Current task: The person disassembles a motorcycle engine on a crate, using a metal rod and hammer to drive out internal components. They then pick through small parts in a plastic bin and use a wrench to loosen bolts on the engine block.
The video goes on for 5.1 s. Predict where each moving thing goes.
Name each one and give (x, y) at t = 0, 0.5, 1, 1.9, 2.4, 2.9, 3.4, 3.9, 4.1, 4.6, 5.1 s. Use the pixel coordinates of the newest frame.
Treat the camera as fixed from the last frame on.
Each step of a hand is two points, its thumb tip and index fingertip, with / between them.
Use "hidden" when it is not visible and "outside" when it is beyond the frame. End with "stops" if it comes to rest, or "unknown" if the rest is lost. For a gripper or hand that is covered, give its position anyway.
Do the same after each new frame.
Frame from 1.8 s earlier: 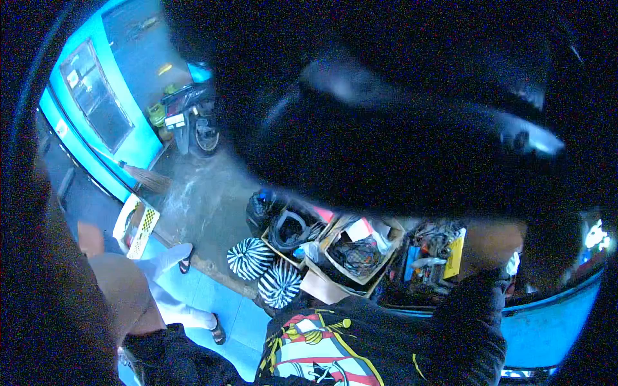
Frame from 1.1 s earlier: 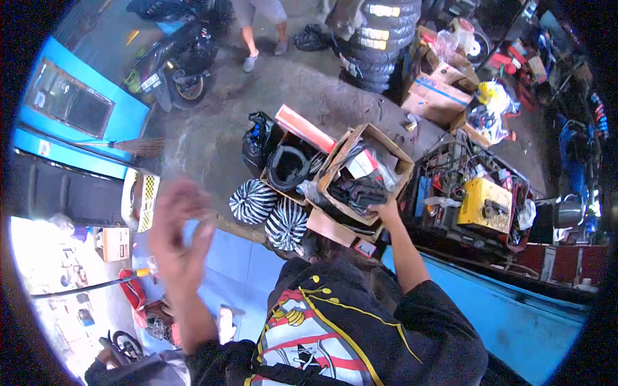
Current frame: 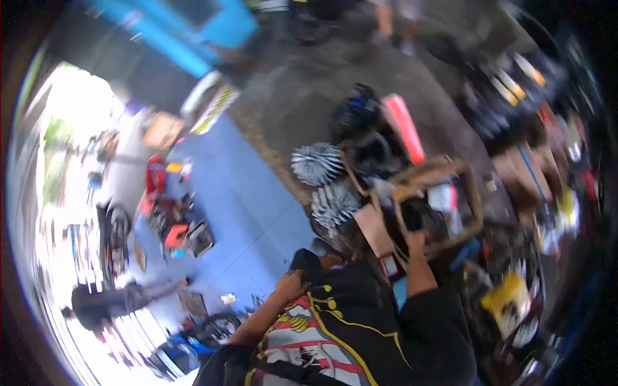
left hand: (308, 282)/(301, 271) (280, 276)/(278, 271) (258, 283)/(262, 290) (225, 279)/(229, 279) (196, 272)/(199, 273) (163, 230)/(166, 233) (155, 222)/(162, 225) (148, 206)/(152, 209) (135, 197)/(139, 198) (157, 211)/(159, 214) (161, 221)/(162, 223)
right hand: (408, 232)/(413, 235) (366, 246)/(366, 246) (273, 217)/(282, 207) (210, 205)/(213, 202) (184, 211)/(186, 211) (176, 173)/(179, 173) (147, 186)/(150, 183) (145, 183)/(147, 181) (147, 179)/(148, 177) (149, 199)/(150, 198) (157, 209)/(155, 213)

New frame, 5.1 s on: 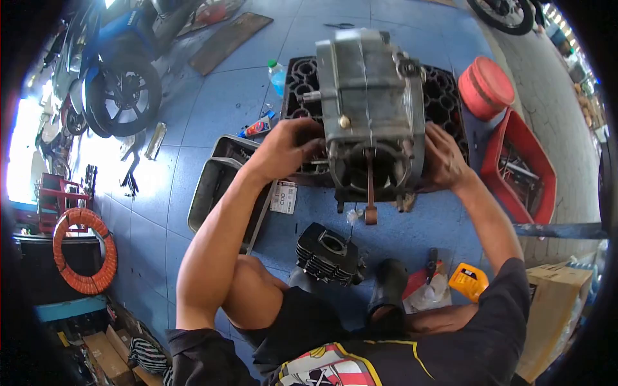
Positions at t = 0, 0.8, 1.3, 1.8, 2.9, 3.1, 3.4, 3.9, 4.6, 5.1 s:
grey metal engine crankcase: (370, 111) (369, 114) (374, 119) (375, 119) (374, 124) (373, 122) (375, 121) (377, 120) (374, 124) (380, 126)
right hand: (418, 159)/(412, 136) (412, 140)/(404, 134) (409, 141)/(400, 124) (419, 143)/(410, 127) (415, 141)/(409, 137) (414, 137)/(410, 139) (413, 138)/(407, 136) (422, 143)/(407, 129) (419, 143)/(408, 135) (419, 147)/(403, 133)

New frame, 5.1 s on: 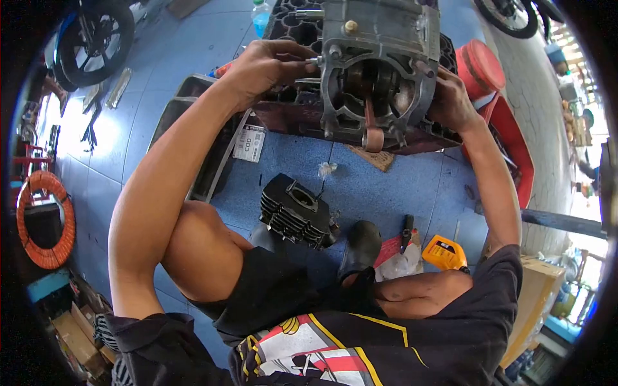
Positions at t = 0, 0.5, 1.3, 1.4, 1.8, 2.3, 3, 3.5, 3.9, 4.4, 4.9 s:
grey metal engine crankcase: (379, 60) (383, 55) (380, 56) (379, 55) (379, 56) (369, 49) (371, 39) (374, 39) (374, 42) stops
left hand: (309, 65)/(312, 57) (317, 64)/(318, 59) (314, 64)/(315, 62) (314, 64)/(315, 63) (310, 65)/(308, 65) (313, 62)/(307, 74) (314, 57)/(317, 68) (316, 64)/(316, 59) stops
right hand: (421, 88)/(408, 66) (425, 91)/(408, 63) (418, 60)/(415, 42) (416, 54)/(417, 35) (416, 56)/(410, 44) (418, 61)/(410, 60) (414, 77)/(410, 85) (419, 94)/(414, 74) (417, 77)/(413, 84) (418, 93)/(415, 78) (416, 82)/(408, 73)

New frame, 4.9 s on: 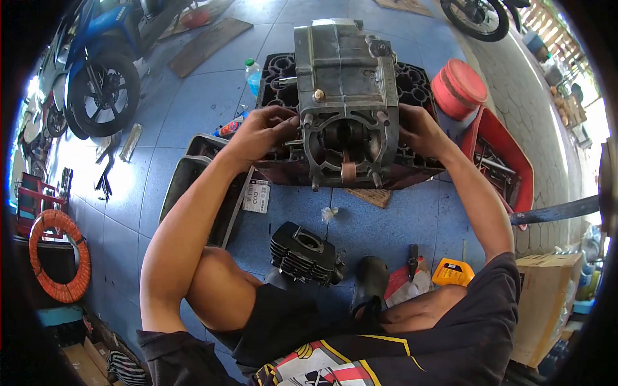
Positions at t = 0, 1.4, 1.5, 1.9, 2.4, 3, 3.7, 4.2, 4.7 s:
left hand: (296, 120)/(299, 122) (298, 128)/(299, 125) (299, 127)/(299, 123) (301, 129)/(300, 120) (303, 127)/(301, 120) (304, 127)/(301, 120) (277, 74)/(269, 81) (291, 67)/(266, 53) (344, 2)/outside
right hand: (387, 125)/(380, 118) (396, 130)/(384, 125) (396, 131)/(384, 124) (398, 131)/(378, 107) (397, 131)/(379, 108) (393, 129)/(382, 111) (395, 124)/(390, 122) (412, 141)/(400, 133) (390, 152)/(366, 160)

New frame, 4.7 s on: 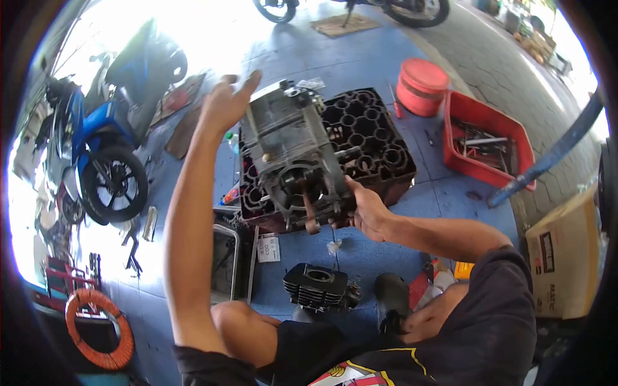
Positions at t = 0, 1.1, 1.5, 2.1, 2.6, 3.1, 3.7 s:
grey metal engine crankcase: (293, 152) (294, 155) (297, 159) (293, 156) (278, 160) (275, 161) (289, 146)
left hand: (259, 77)/(232, 81) (283, 91)/(259, 93) (273, 88)/(261, 90) (277, 87)/(263, 95) (221, 107)/(227, 125) (208, 117)/(223, 133) (214, 101)/(226, 117)
right hand: (347, 179)/(329, 193) (343, 180)/(316, 185) (343, 176)/(318, 184) (344, 175)/(324, 182) (313, 151)/(304, 170) (319, 165)/(310, 174) (338, 134)/(321, 142)

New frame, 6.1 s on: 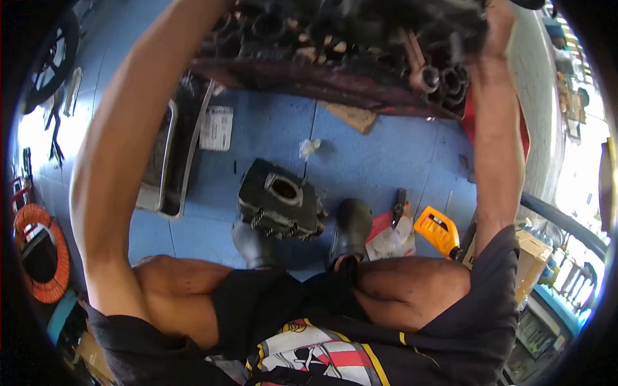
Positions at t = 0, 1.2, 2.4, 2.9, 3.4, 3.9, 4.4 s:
grey metal engine crankcase: (372, 17) outside stops
black finned engine cylinder: (280, 201) (278, 206) (226, 218) (251, 235) (277, 227) stops
left hand: outside (295, 244)/(297, 208) (226, 210)/(194, 197) (228, 178)/(198, 153) (248, 158)/(240, 130) (272, 158)/(270, 138) unknown
right hand: outside (434, 152)/(460, 122) (515, 151)/(521, 133) (498, 132)/(497, 132) (473, 117)/(475, 111) (502, 131)/(507, 120) unknown

